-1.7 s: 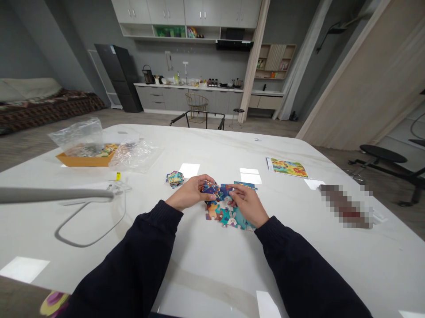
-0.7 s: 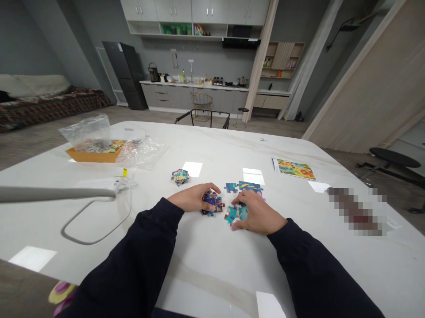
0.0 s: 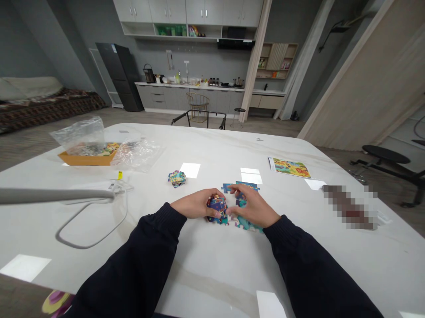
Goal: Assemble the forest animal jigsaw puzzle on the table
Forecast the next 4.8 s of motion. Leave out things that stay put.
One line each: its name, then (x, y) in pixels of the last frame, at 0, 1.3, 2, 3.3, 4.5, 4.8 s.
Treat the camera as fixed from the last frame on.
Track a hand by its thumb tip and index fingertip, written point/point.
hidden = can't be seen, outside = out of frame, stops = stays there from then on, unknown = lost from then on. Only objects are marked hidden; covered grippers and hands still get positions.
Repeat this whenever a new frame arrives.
stack of jigsaw pieces: (217, 205) (221, 198) (218, 187) (222, 194) (226, 207) (225, 200)
teal jigsaw section: (250, 223) (250, 223) (250, 223) (250, 223) (252, 220) (257, 227)
left hand: (221, 218)/(224, 202) (226, 206)/(228, 190) (228, 193)/(220, 182) (232, 199)/(225, 187) (236, 214)/(232, 206) (235, 207)/(229, 194)
right hand: (228, 209)/(227, 189) (237, 195)/(242, 182) (235, 191)/(233, 184) (250, 196)/(254, 186) (244, 228)/(244, 212) (249, 210)/(248, 192)

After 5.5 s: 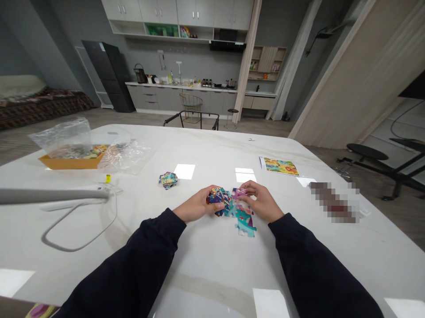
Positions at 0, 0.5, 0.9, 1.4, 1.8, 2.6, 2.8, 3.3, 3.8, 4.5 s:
stack of jigsaw pieces: (218, 199) (216, 196) (217, 202) (218, 200) (219, 202) (218, 195) (221, 199) (219, 194) (225, 195) (227, 195)
teal jigsaw section: (246, 223) (246, 223) (246, 223) (247, 221) (242, 218) (230, 212) (235, 202) hidden hidden hidden
left hand: (228, 206)/(225, 197) (225, 201)/(222, 190) (226, 209)/(224, 200) (227, 205)/(224, 196) (229, 209)/(226, 199) (225, 200)/(224, 188) (228, 204)/(228, 193) (225, 190)/(220, 184) (236, 198)/(228, 185) (236, 199)/(232, 186)
right hand: (238, 197)/(240, 192) (232, 221)/(232, 207) (232, 217)/(234, 203) (250, 224)/(244, 202) (239, 211)/(243, 200) (233, 221)/(236, 207) (232, 200)/(238, 197) (226, 197)/(223, 184) (231, 211)/(220, 183) (230, 206)/(225, 194)

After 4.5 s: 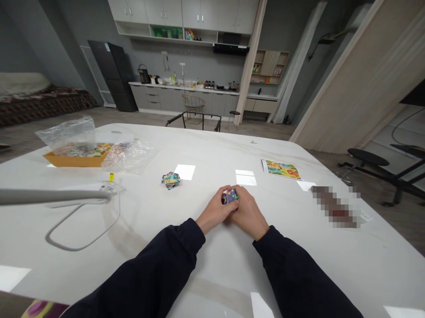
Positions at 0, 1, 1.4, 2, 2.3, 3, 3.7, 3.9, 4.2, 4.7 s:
stack of jigsaw pieces: (230, 197) (239, 196) (261, 178) (263, 180) stops
yellow and teal corner jigsaw piece: (171, 178) (171, 178) (171, 178) (171, 178) (171, 178) (172, 178) (220, 212) (224, 217) (225, 218) (266, 232)
left hand: (239, 201)/(235, 188) (237, 194)/(230, 186) (227, 192)/(224, 186) (228, 194)/(225, 187) (197, 183)/(197, 179) (173, 183)/(170, 174) (225, 227)/(220, 206) (223, 225)/(223, 213) (223, 231)/(221, 214) (172, 183)/(167, 174)
right hand: (232, 208)/(228, 196) (233, 202)/(233, 192) (257, 183)/(262, 176) (257, 182)/(267, 167) (237, 196)/(237, 198) (235, 198)/(234, 201) (220, 210)/(222, 204) (224, 217)/(225, 207) (227, 228)/(227, 214) (270, 244)/(266, 227)

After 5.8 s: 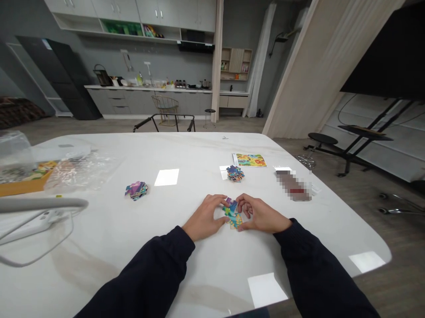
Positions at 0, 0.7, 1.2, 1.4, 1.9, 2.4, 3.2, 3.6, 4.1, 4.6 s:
green and blue edge jigsaw piece: (230, 208) (237, 210) (237, 210) (237, 210) (237, 210) (235, 215) stops
purple edge jigsaw piece: (137, 188) (137, 188) (137, 188) (137, 188) (137, 188) (137, 188) (131, 188) (217, 199) (233, 200) (234, 200)
left hand: (228, 219)/(230, 208) (236, 218)/(238, 206) (233, 211)/(236, 210) (232, 210)/(236, 210) (231, 210)/(238, 210) (223, 213)/(228, 206) (137, 194)/(133, 184) (223, 210)/(220, 200) (234, 202)/(238, 201) (230, 202)/(236, 202)
right hand: (237, 233)/(236, 207) (237, 231)/(235, 194) (239, 230)/(235, 197) (238, 230)/(235, 196) (238, 230)/(234, 198) (238, 223)/(234, 202) (238, 219)/(234, 200) (237, 221)/(235, 199) stops

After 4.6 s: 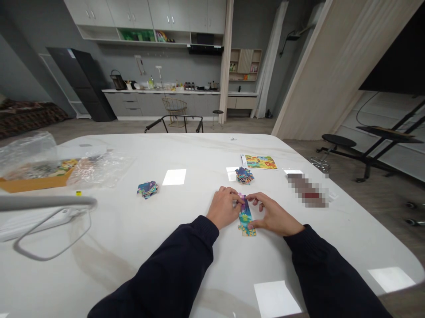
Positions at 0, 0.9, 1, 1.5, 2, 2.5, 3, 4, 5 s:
dark blue corner jigsaw piece: (147, 187) (146, 188) (147, 187) (210, 200) (238, 194) stops
left hand: (240, 204)/(245, 205) (146, 193)/(139, 186) (146, 193)/(139, 187) (211, 207)/(209, 202) (241, 198)/(239, 197) (231, 198)/(237, 195) (228, 197)/(232, 187) (151, 193)/(149, 187) (151, 191)/(147, 184)
right hand: (247, 227)/(245, 201) (247, 209)/(247, 201) (247, 209)/(247, 201) (244, 218)/(242, 205) (245, 221)/(242, 205) (245, 220)/(243, 204) (246, 220)/(243, 204) (245, 212)/(245, 203) (246, 212)/(245, 203)

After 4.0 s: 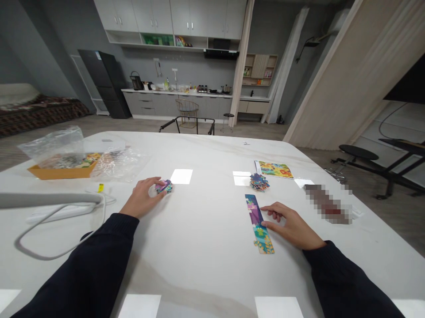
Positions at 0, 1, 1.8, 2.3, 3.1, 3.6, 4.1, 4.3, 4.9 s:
pink and purple jigsaw piece: (163, 185) (164, 185) (165, 185) (214, 209) (213, 216) (213, 219) (214, 217) stops
left hand: (167, 191)/(165, 185) (167, 189)/(164, 182) (166, 189)/(160, 182) (211, 216)/(210, 204) (209, 225)/(213, 208) (205, 224)/(212, 211) (209, 223)/(211, 212) (209, 222)/(211, 211) (214, 221)/(213, 211)
right hand: (262, 221)/(260, 211) (262, 220)/(260, 210) (262, 220)/(260, 211) (262, 220)/(260, 211) (261, 219)/(260, 210) (261, 225)/(258, 205) (259, 230)/(254, 208) stops

